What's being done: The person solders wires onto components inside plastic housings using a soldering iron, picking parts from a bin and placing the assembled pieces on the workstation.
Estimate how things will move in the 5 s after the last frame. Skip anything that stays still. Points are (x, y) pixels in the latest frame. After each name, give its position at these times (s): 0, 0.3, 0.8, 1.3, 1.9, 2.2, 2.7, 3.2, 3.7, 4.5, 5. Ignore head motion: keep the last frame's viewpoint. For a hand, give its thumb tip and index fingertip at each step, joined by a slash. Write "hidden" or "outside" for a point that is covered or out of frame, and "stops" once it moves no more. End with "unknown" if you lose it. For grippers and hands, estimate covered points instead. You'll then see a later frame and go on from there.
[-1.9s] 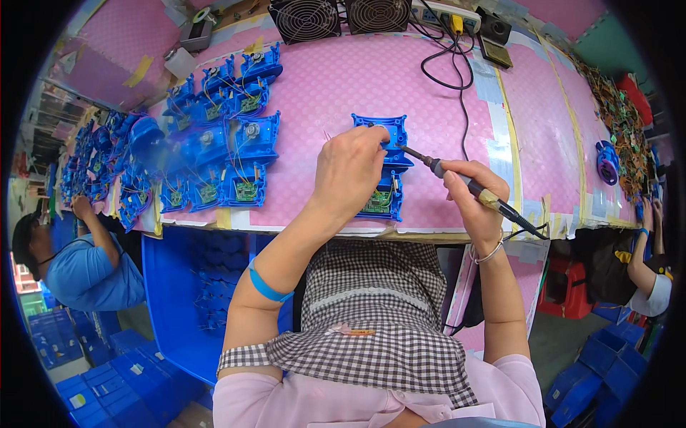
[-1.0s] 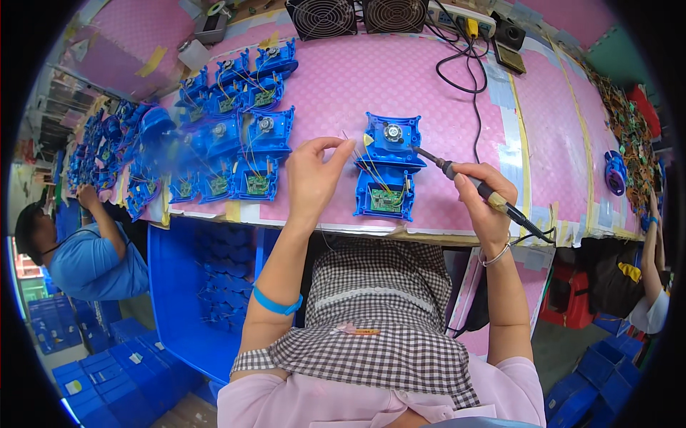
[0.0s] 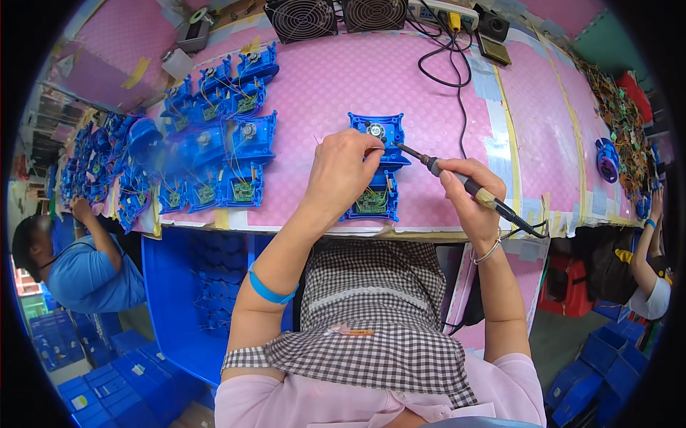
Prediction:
soldering iron: (468, 185) (469, 187) (479, 190) (485, 190) (483, 189) (473, 183) (451, 181) (477, 184) (423, 176) (571, 151) (599, 173)
blue housing half with speaker: (607, 163) (607, 163) (607, 163) (607, 163) (607, 163) (607, 163) (607, 163) (607, 163) (607, 163) (607, 163) (595, 150)
blue housing half with circuit board: (605, 149) (605, 149) (605, 149) (605, 149) (605, 149) (605, 149) (605, 149) (605, 149) (605, 149) (605, 149) (593, 136)
thin solder wire: (317, 140) (318, 139) (317, 138) (318, 137) (348, 139) (363, 140) (363, 142) (364, 138) (344, 135) hidden hidden
left hand: (376, 152)/(376, 144) (377, 153)/(377, 145) (377, 152)/(377, 145) (377, 150)/(376, 144) (373, 149)/(369, 140) (365, 144)/(360, 134) (367, 146)/(360, 141) (370, 146)/(364, 140) (346, 138)/(343, 135) (262, 124)/(276, 115) (266, 143)/(286, 136)
right hand: (445, 173)/(442, 163) (445, 175)/(442, 165) (458, 176)/(454, 163) (467, 177)/(464, 164) (465, 175)/(462, 163) (452, 172)/(449, 160) (429, 172)/(426, 160) (460, 173)/(456, 159) (393, 220)/(412, 189) (554, 122)/(569, 133) (592, 157)/(602, 163)

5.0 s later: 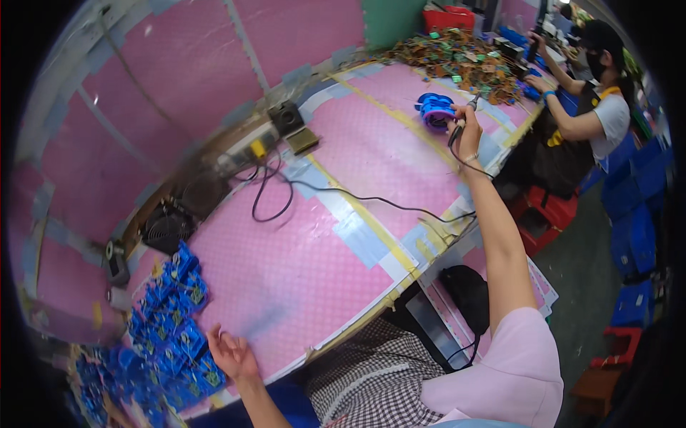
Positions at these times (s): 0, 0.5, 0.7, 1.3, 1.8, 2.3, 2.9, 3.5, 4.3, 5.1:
soldering iron: (461, 124) (308, 235) (296, 220) (304, 280) (350, 275) (339, 273) (334, 282) (348, 261) stops
blue housing half with speaker: (437, 116) (278, 264) (279, 259) (261, 289) stops
blue housing half with circuit board: (430, 105) (305, 296) (320, 302) (285, 329) (281, 335) stops
left hand: (205, 335)/(213, 324) (270, 317)/(268, 325) (307, 300)/(295, 315) (270, 328)/(265, 341) (255, 308)/(255, 300) (262, 303)/(260, 297) (262, 299)/(262, 294) (272, 290)/(270, 282) (241, 310)/(243, 310) (275, 292)/(269, 289)
right hand: (445, 120)/(455, 115) (293, 251)/(299, 239) (282, 240)/(288, 225) (302, 292)/(308, 288) (331, 275)/(326, 271) (323, 273)/(317, 271) (324, 287)/(315, 279) (327, 264)/(322, 259) stops

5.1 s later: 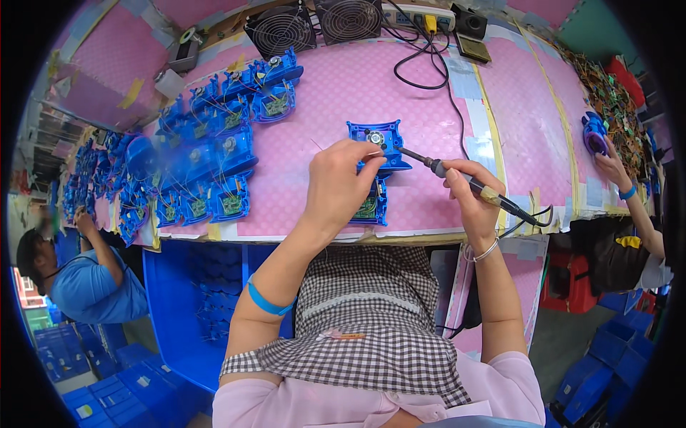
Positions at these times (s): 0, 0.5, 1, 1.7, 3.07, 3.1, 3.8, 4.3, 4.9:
soldering iron: (469, 182) (468, 183) (469, 184) (477, 189) (473, 188) (474, 189) (453, 182) (475, 184) (436, 186)
left hand: (379, 157)/(374, 149) (380, 159)/(377, 151) (380, 156)/(376, 156) (382, 156)/(376, 151) (368, 153)/(365, 147) (368, 153)/(365, 147) (368, 154)/(365, 148) (369, 154)/(366, 147) (347, 144)/(344, 141)
right hand: (449, 171)/(445, 162) (448, 170)/(444, 162) (449, 172)/(445, 162) (455, 177)/(454, 167) (453, 176)/(449, 166) (455, 176)/(450, 166) (435, 173)/(431, 163) (467, 171)/(461, 159) (396, 219)/(424, 187)

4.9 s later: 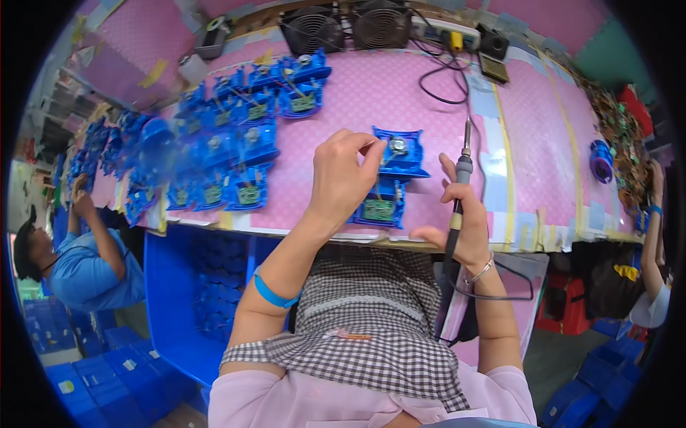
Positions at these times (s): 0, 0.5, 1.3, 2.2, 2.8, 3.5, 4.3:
soldering iron: (460, 198) (314, 175) (609, 185) (484, 146) (503, 209) (476, 207) (472, 211)
blue housing half with speaker: (399, 151) (299, 138) (307, 137) stops
blue housing half with circuit board: (379, 207) (291, 188) stops
blue housing half with speaker: (601, 166) (601, 166) (606, 174) (436, 146) (414, 156) stops
blue housing half with circuit board: (599, 152) (599, 152) (607, 160) (406, 209) stops
left hand: (379, 148)/(376, 146) (282, 218)/(254, 198) (253, 206)/(276, 201) (394, 201)/(367, 207) (347, 177)/(350, 182) (395, 168)/(396, 163) (398, 165)/(398, 160)
right hand: (420, 226)/(448, 197) (311, 215)/(313, 179) (603, 177)/(617, 178) (452, 139)/(474, 139) (481, 204)/(486, 194) (461, 197)/(457, 187) (460, 203)/(460, 190)

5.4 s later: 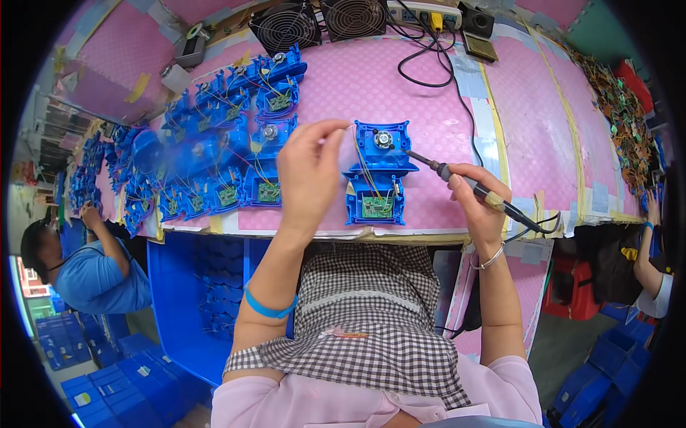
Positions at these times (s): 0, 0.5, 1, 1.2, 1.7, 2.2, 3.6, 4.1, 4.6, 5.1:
soldering iron: (475, 188) (483, 187) (479, 187) (474, 185) (476, 188) (479, 190) (481, 192) (474, 193) (459, 187) (472, 191)
thin solder wire: hidden hidden (364, 151) hidden hidden hidden hidden (362, 150) (346, 130) (347, 132)
left hand: (347, 137)/(348, 132) (361, 149)/(354, 150) (380, 149)/(377, 145) (383, 158)/(382, 150) (382, 160)/(382, 151) (382, 160)/(382, 152) (385, 156)/(382, 155) (369, 154)/(365, 149) stops
right hand: (453, 178)/(451, 166) (462, 175)/(459, 164) (456, 175)/(453, 164) (451, 175)/(449, 163) (453, 176)/(452, 166) (458, 177)/(456, 166) (460, 178)/(458, 167) (453, 180)/(450, 168) (438, 176)/(436, 165) (450, 179)/(449, 167)

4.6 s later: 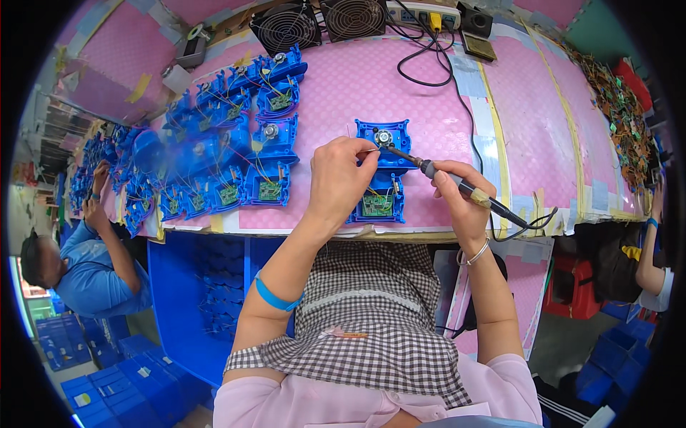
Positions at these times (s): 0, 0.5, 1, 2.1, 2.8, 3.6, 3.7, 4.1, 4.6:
soldering iron: (459, 185) (472, 188) (480, 190) (605, 172) (435, 160) (453, 135) (447, 146) (498, 187) (466, 194)
blue housing half with speaker: hidden (604, 167) (604, 167) (609, 159) (440, 162) (424, 103) (407, 116) (395, 139) (395, 139)
blue housing half with circuit board: hidden (600, 150) (600, 150) (606, 148) (453, 140) (375, 191) (380, 188) (386, 194) (386, 194)
thin solder wire: (347, 129) (348, 131) hidden hidden hidden hidden hidden (322, 217) (362, 127)
left hand: (372, 154)/(371, 149) (373, 156)/(371, 149) (376, 154)/(372, 147) (320, 162)/(346, 157) (335, 168)/(337, 178) (366, 206)/(342, 217) (370, 203)/(346, 214) (322, 157)/(337, 155) (363, 149)/(366, 143)
right hand: (438, 174)/(436, 163) (450, 177)/(449, 165) (451, 191)/(455, 177) (596, 157)/(611, 159) (434, 162)/(437, 144) (444, 134)/(446, 130) (436, 146)/(436, 142) (493, 194)/(490, 159) (447, 182)/(444, 170)

